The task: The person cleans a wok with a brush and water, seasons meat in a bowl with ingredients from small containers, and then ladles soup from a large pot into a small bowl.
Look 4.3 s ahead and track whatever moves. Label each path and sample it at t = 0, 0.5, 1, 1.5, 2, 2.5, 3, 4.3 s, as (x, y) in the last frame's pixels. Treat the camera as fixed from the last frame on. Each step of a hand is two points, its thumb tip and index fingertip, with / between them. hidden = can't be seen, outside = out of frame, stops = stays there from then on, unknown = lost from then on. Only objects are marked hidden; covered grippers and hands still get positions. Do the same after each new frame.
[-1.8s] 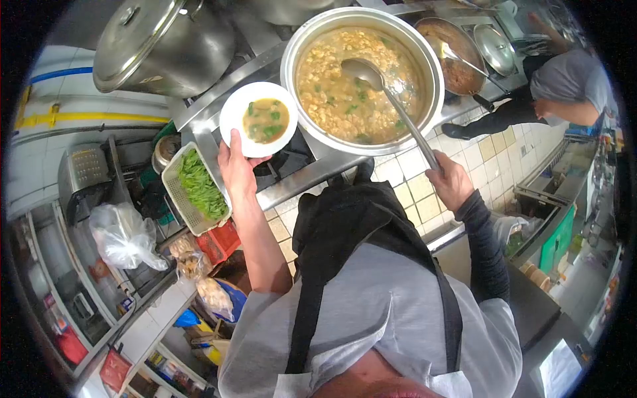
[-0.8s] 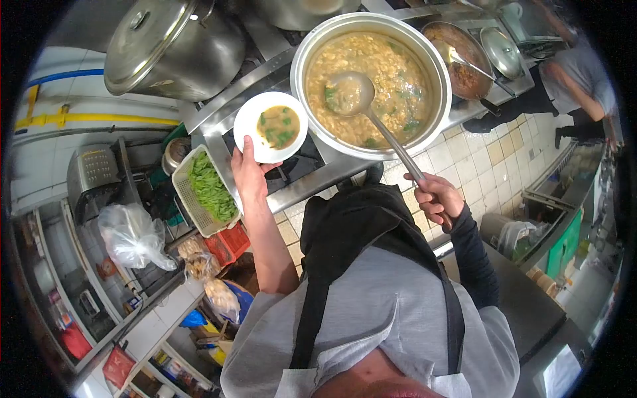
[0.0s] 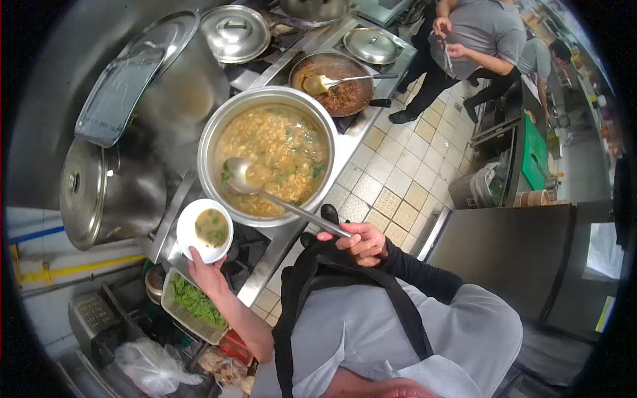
small white bowl: (205, 231) (204, 225) (206, 229) (217, 241) (215, 238) (212, 242) (210, 227) (225, 198)
long metal ladle with wooden grip: (287, 206) (297, 187) (232, 197) stops
metal tongs: (446, 54) (446, 54) (446, 54) (454, 75) (308, 165) (269, 203) (262, 189) (263, 152)
left hand: (189, 248)/(193, 243) (188, 244)/(192, 240) (193, 248)/(195, 243) (209, 264)/(213, 256) (205, 260)/(209, 254) (198, 261)/(204, 254) (193, 243)/(200, 237) (206, 214)/(213, 208)
right hand: (345, 224)/(323, 238) (352, 212)/(338, 218) (393, 130)/(387, 119) (461, 60)/(456, 55) (339, 161)/(339, 152) (317, 176)/(312, 173) (317, 171)/(315, 166) (320, 137)/(321, 133)

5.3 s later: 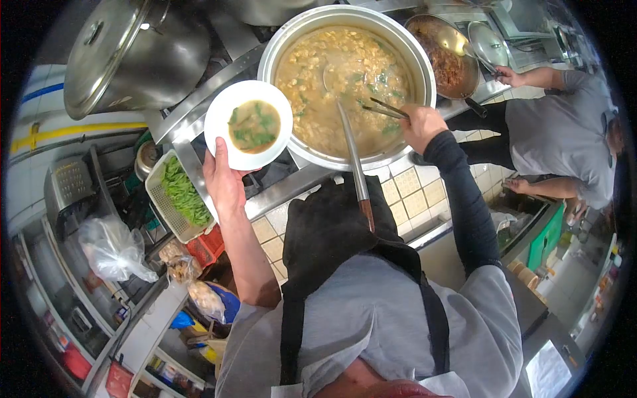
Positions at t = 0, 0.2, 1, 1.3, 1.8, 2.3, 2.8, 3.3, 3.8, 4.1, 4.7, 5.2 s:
small white bowl: (249, 125) (250, 125) (283, 112) (313, 95) (295, 100) (326, 95) (306, 103) (323, 97) (281, 100) (285, 99) (331, 92) (282, 95)
metal tongs: (388, 109) (383, 106) (398, 78) (399, 79) (399, 94) (419, 105) (422, 123) (420, 104) (409, 89) (400, 84) (408, 88) (379, 105)
left hand: (218, 141)/(224, 131) (219, 141)/(227, 132) (254, 119)/(260, 115) (282, 99)/(289, 95) (266, 103)/(273, 102) (294, 96)/(300, 95) (277, 105)/(282, 101) (289, 100)/(295, 95) (245, 110)/(256, 105) (249, 106)/(260, 103) (298, 89)/(303, 90) (246, 103)/(259, 99)
right hand: (405, 120)/(408, 119) (402, 114)/(403, 112) (426, 98)/(420, 85) (425, 104)/(422, 90) (416, 105)/(415, 102) (441, 123)/(437, 114) (448, 134)/(443, 128) (441, 112)/(439, 104) (427, 97)/(427, 97) (412, 88)/(415, 87) (442, 107)/(436, 93) (398, 111)/(398, 109)

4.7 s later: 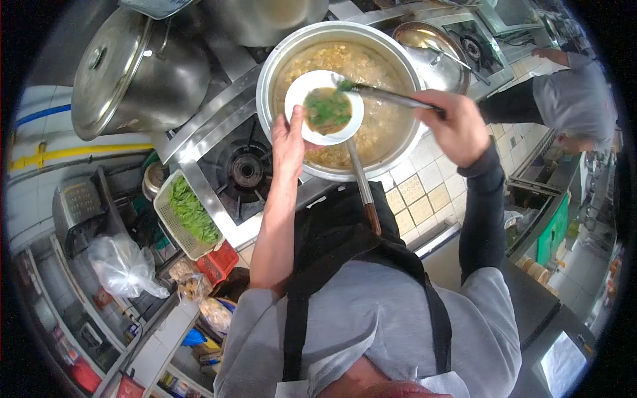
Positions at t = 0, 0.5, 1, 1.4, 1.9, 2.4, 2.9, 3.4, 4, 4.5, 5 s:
small white bowl: (324, 107) (279, 113) (296, 116) (278, 118) (292, 116) (234, 133) (260, 134) (235, 144) (250, 138) (246, 134) (233, 144)
metal tongs: (393, 98) (373, 116) (381, 93) (368, 111) (343, 97) (326, 124) (307, 118) (313, 128) (322, 97) (388, 79) (355, 70)
left hand: (294, 107)/(299, 107) (247, 123)/(259, 119) (264, 123)/(272, 118) (246, 129)/(257, 123) (258, 124)/(269, 119) (203, 153)/(216, 143) (229, 150)/(241, 142) (206, 164)/(219, 153) (220, 154)/(233, 146) (214, 152)/(228, 143) (203, 164)/(213, 154)
right hand: (427, 112)/(421, 99) (391, 120)/(391, 118) (418, 109)/(413, 95) (384, 114)/(384, 111) (380, 107)/(374, 93) (342, 124)/(343, 120) (340, 120)/(333, 108) (329, 131)/(330, 127) (354, 112)/(346, 100) (393, 80)/(399, 76) (365, 72)/(373, 72)

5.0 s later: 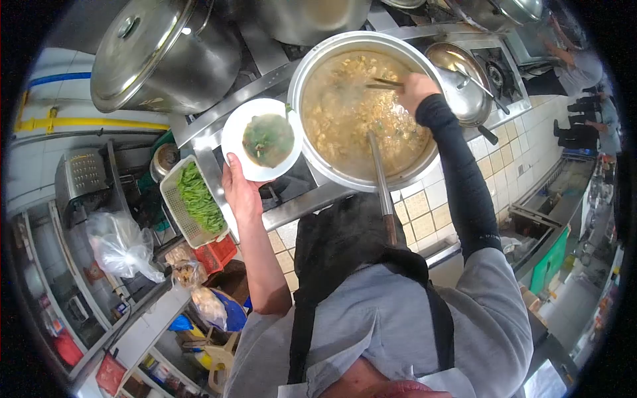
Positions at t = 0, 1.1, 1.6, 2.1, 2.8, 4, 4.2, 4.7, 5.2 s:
small white bowl: (262, 139) (264, 135) (286, 124) (261, 148) (297, 128) (283, 146) (285, 149) (294, 145) (294, 146)
metal tongs: (389, 85) (378, 91) (352, 90) (340, 100) (366, 98) (346, 94) (346, 95) (358, 105) (372, 115)
left hand: (229, 155)/(239, 146) (231, 150)/(243, 142) (250, 137)/(264, 131) (229, 166)/(242, 157) (262, 139)/(276, 133) (251, 159)/(263, 151) (253, 162)/(265, 154) (262, 159)/(273, 151) (260, 159)/(272, 150)
right hand: (399, 88)/(406, 89) (394, 97)/(392, 92) (381, 104)/(376, 96) (348, 104)/(350, 101) (397, 113)/(393, 100) (360, 96)/(364, 94) (357, 97)/(359, 95) (386, 121)/(376, 109) (400, 128)/(395, 117)

